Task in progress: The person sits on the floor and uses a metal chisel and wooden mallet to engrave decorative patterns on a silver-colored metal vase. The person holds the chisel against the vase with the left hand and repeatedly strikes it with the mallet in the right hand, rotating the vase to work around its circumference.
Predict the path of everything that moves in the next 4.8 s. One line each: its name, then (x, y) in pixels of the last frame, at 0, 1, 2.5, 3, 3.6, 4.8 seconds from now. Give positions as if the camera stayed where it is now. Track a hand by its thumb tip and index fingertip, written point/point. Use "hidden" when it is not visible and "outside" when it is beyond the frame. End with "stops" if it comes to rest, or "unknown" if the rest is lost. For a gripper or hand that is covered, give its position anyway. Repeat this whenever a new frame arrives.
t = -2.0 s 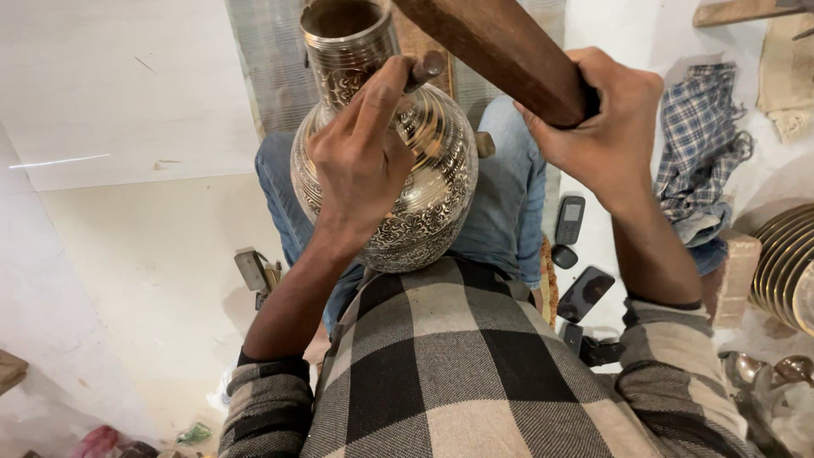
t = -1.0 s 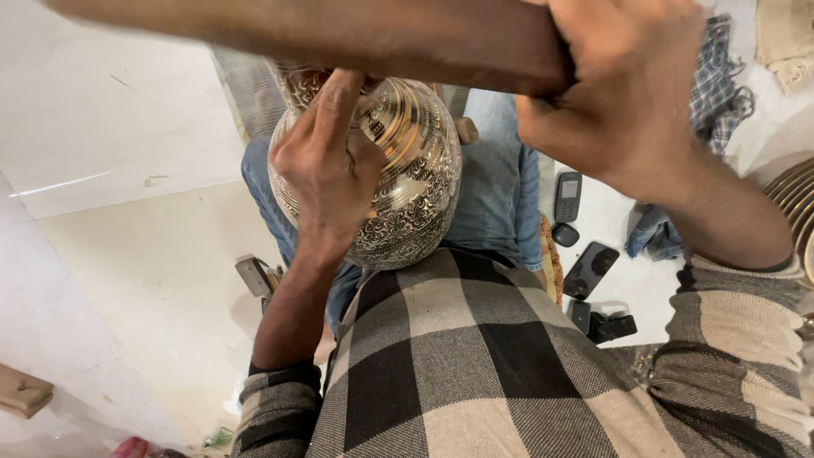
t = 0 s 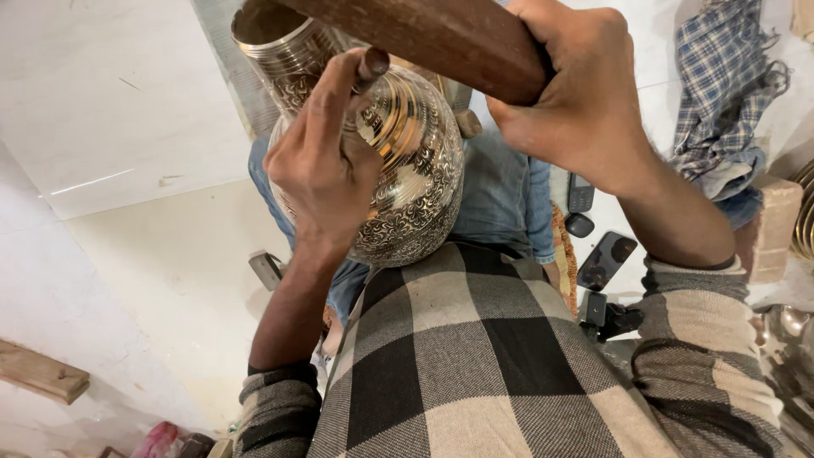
wooden mallet: (426, 32) (307, 38) (247, 71) (298, 29) (254, 37) (200, 53)
metal chisel: (364, 76) hidden hidden (334, 93) hidden hidden
engraved silver vase: (364, 153) (373, 149) (368, 150) (368, 152) (359, 156) (345, 162)
left hand: (330, 112)/(331, 55) (312, 109)/(295, 70) (316, 129)/(310, 84) (318, 110)/(312, 67) (315, 121)/(308, 65) (314, 131)/(299, 73)
right hand: (501, 101)/(500, 51) (503, 85)/(513, 58) (476, 86)/(482, 56) (475, 106)/(476, 45) (511, 67)/(504, 30) (450, 75)/(447, 31)

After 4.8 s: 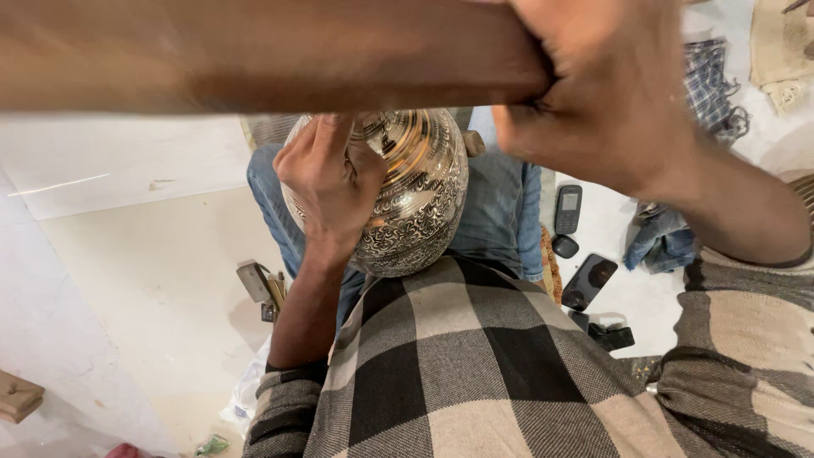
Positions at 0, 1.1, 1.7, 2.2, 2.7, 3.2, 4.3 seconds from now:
wooden mallet: (280, 53) (492, 50) (444, 55) (385, 41) (327, 34) (328, 24) (352, 45)
engraved silver vase: (376, 165) (387, 159) (398, 157) stops
left hand: (347, 136)/(347, 80) (349, 83)/(338, 40) (352, 107)/(365, 50) (356, 118)/(361, 57) (356, 118)/(356, 54) (358, 116)/(356, 56) (359, 120)/(348, 57)
right hand: (497, 89)/(501, 51) (487, 116)/(511, 103) (586, 89)/(590, 42) (571, 57)/(578, 48) (547, 72)/(558, 54) (542, 72)/(557, 46) (552, 64)/(547, 42)

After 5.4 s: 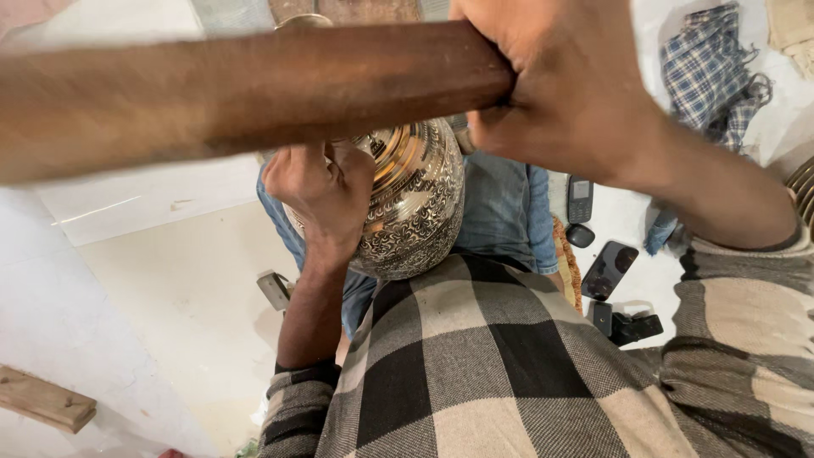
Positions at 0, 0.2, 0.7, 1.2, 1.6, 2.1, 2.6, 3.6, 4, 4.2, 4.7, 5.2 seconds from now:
wooden mallet: (261, 99) (276, 42) (441, 30) (471, 30) (318, 28) (285, 24) (278, 46) (280, 45) (428, 19) (464, 30) (430, 26) (545, 23)
metal chisel: hidden hidden (283, 122) (345, 63) (343, 88) hidden hidden hidden (268, 78) (304, 58) (348, 75) (345, 72)
left hand: (331, 139)/(310, 84) (329, 128)/(314, 79) (292, 105)/(276, 84) (325, 110)/(317, 50) (330, 124)/(318, 61) (331, 110)/(326, 63) (336, 122)/(318, 69) (328, 111)/(312, 69) (300, 76)/(266, 51) (296, 79)/(272, 42) (326, 113)/(323, 62) (328, 109)/(319, 59)
right hand: (492, 82)/(497, 54) (480, 84)/(481, 47) (489, 73)/(510, 59) (479, 86)/(504, 60) (520, 59)/(518, 34) (508, 54)/(506, 28) (496, 61)/(496, 36) (498, 26)/(503, 26) (475, 68)/(486, 39) (449, 92)/(465, 67) (461, 82)/(479, 55) (529, 59)/(542, 41)

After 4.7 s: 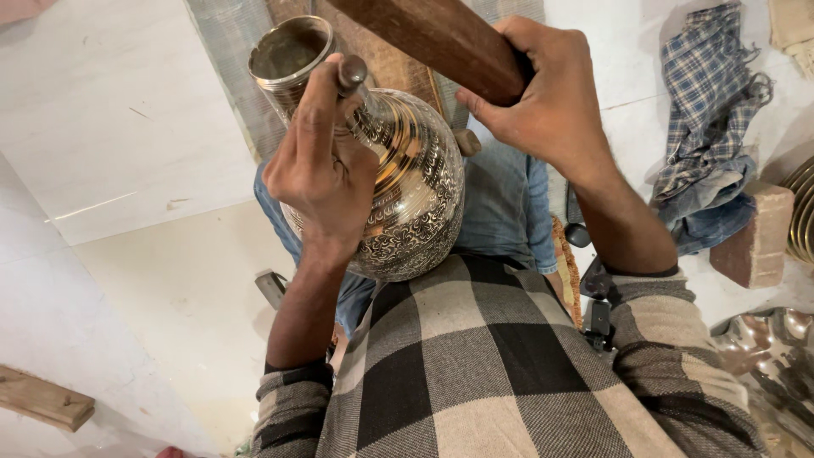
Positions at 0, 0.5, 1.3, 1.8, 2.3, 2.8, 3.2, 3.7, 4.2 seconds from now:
wooden mallet: (432, 36) (553, 41) (444, 26) (324, 33) (288, 37) (250, 40) (359, 17) (437, 9) (458, 16)
metal chisel: (348, 87) (346, 84) (329, 71) (326, 87) (320, 82) (313, 77) (308, 73) (312, 73) (318, 69)
engraved silver vase: (371, 168) (375, 174) (369, 169) (364, 173) (365, 176) (366, 175) (362, 177) (345, 180) (341, 187)
left hand: (326, 123)/(324, 74) (328, 120)/(319, 72) (310, 103)/(297, 57) (311, 120)/(292, 60) (315, 128)/(284, 67) (313, 127)/(300, 71) (292, 108)/(271, 70) (291, 108)/(276, 62) (299, 123)/(279, 64)
right hand: (464, 92)/(482, 66) (536, 77)/(549, 59) (474, 82)/(490, 37) (518, 50)/(529, 33) unknown

